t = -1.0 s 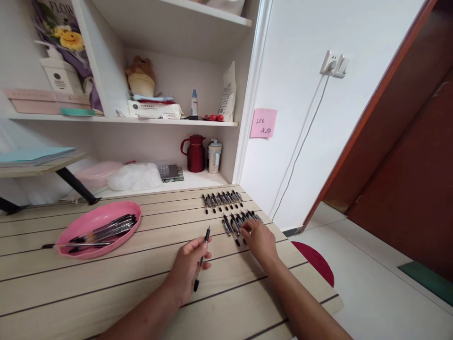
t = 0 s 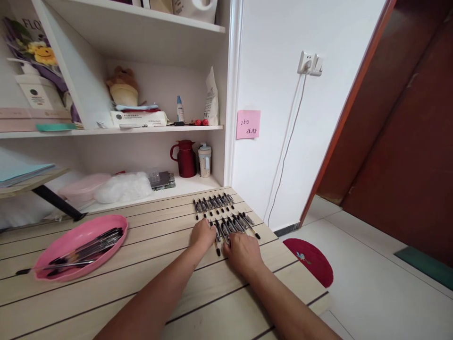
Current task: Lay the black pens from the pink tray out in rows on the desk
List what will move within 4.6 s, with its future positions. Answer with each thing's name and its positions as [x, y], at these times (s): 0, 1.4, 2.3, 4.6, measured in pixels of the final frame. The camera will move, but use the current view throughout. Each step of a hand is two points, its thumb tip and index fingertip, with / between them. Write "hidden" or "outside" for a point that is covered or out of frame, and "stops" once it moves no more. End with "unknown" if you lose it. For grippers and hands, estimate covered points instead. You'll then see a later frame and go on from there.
left hand: [213, 228]/[211, 225] [199, 237]/[201, 230] [196, 243]/[200, 236] unknown
right hand: [227, 243]/[232, 247] [234, 237]/[235, 240] [234, 238]/[234, 240] [242, 272]/[242, 281]

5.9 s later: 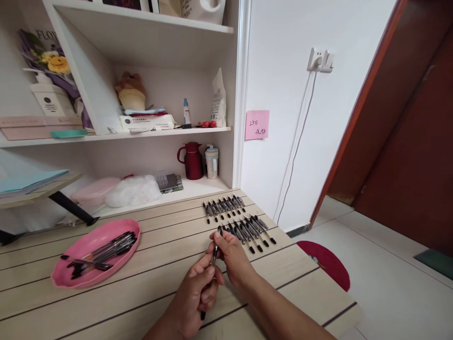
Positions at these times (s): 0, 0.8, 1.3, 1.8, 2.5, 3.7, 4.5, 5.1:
black pen: [210, 276] [199, 270] [201, 271] [197, 267] [197, 268] [202, 271] [202, 271] [204, 252]
left hand: [217, 269]/[219, 254] [204, 262]/[206, 249] [204, 259]/[207, 248] [199, 255]/[203, 246] [202, 256]/[205, 246] [208, 258]/[212, 255] [208, 258]/[212, 254] [212, 248]/[212, 249]
right hand: [219, 230]/[214, 237] [222, 242]/[222, 236] [230, 228]/[230, 231] [217, 242]/[219, 241] [217, 240]/[219, 237] [205, 231]/[207, 240] [206, 229]/[207, 233] [233, 241]/[229, 241]

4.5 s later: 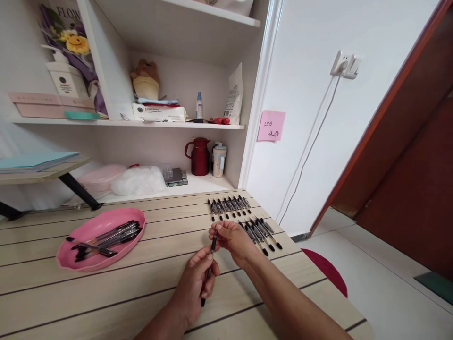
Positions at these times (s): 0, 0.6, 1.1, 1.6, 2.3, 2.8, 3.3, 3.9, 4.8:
black pen: [209, 267] [209, 249] [216, 230] [219, 227] [221, 229] [222, 227] [223, 228] [218, 247] [232, 248]
left hand: [215, 255]/[219, 251] [218, 245]/[218, 247] [224, 233]/[221, 229] [225, 233]/[224, 232] [228, 234]/[225, 231] [229, 234]/[226, 231] [229, 235]/[227, 231] [223, 241]/[222, 242] [227, 240]/[227, 239]
right hand: [215, 226]/[214, 230] [239, 241]/[234, 240] [236, 250]/[234, 253] [234, 249]/[233, 249] [248, 243]/[251, 251] [235, 247]/[239, 248] [234, 246]/[236, 246] [248, 234]/[252, 241] [243, 249]/[245, 255]

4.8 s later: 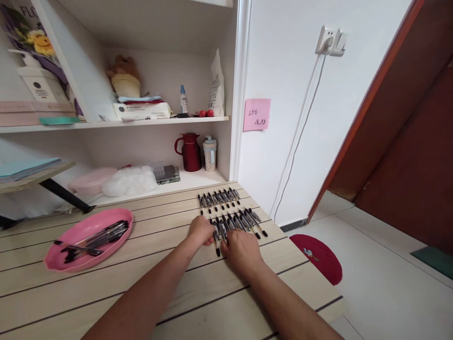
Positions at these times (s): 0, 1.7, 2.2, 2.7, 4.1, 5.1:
black pen: [215, 240] [202, 235] stops
black pen: [78, 248] [74, 253] [83, 255] [163, 247] [198, 247] [168, 232]
clear and black pen cap: hidden hidden hidden [135, 242] [200, 236] [181, 250]
left hand: [213, 233]/[214, 232] [53, 275]/[72, 258] [82, 253]/[70, 260] [158, 247]/[155, 243] [200, 244]/[204, 250] [165, 220]/[168, 221]

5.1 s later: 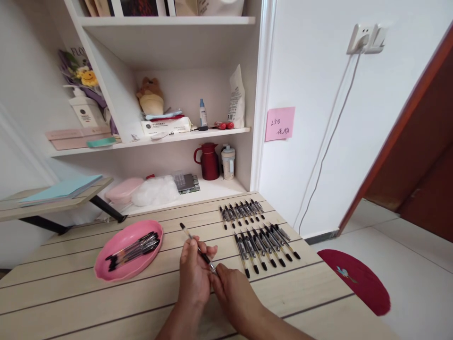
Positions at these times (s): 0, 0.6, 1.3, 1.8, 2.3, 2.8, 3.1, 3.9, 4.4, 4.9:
black pen: [199, 249] [192, 251] [199, 254] [199, 254] [200, 254] [204, 256] [205, 258] [214, 254] [233, 281] [229, 280]
clear and black pen cap: [214, 270] [235, 238] [227, 242] [231, 247] stops
left hand: [200, 241]/[201, 241] [193, 246]/[195, 245] [201, 248]/[203, 250] [201, 248]/[203, 249] [202, 249]/[204, 250] [206, 251]/[205, 250] [207, 252]/[206, 248] [206, 252]/[203, 244] [236, 288]/[244, 283] [236, 274]/[235, 281]
right hand: [213, 276]/[213, 280] [239, 242]/[240, 246] [236, 249]/[229, 248] [238, 245]/[235, 246] [233, 250]/[236, 250] [251, 274]/[256, 277] [251, 272]/[255, 276] [227, 271]/[234, 285] [243, 280]/[252, 290] [235, 257]/[233, 263]

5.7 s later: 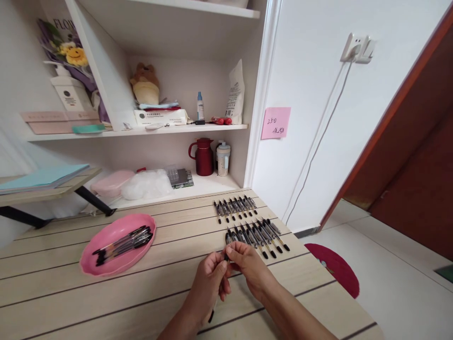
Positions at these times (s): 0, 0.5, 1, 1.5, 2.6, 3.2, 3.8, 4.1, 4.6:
black pen: [218, 286] [218, 287] [217, 284] [213, 274] [212, 264] [223, 255] [219, 253] [225, 251] [227, 250]
left hand: [230, 261]/[227, 269] [230, 261]/[227, 268] [226, 260]/[224, 263] [216, 253]/[214, 252] [212, 246]/[212, 245] [222, 237]/[221, 233] [224, 235]/[222, 237] stops
right hand: [228, 247]/[228, 256] [228, 249]/[229, 254] [237, 237]/[239, 238] [239, 253]/[238, 257] [248, 257]/[251, 263] [242, 260]/[245, 262] [246, 257]/[250, 265] [251, 254]/[253, 264] [251, 253]/[255, 264]

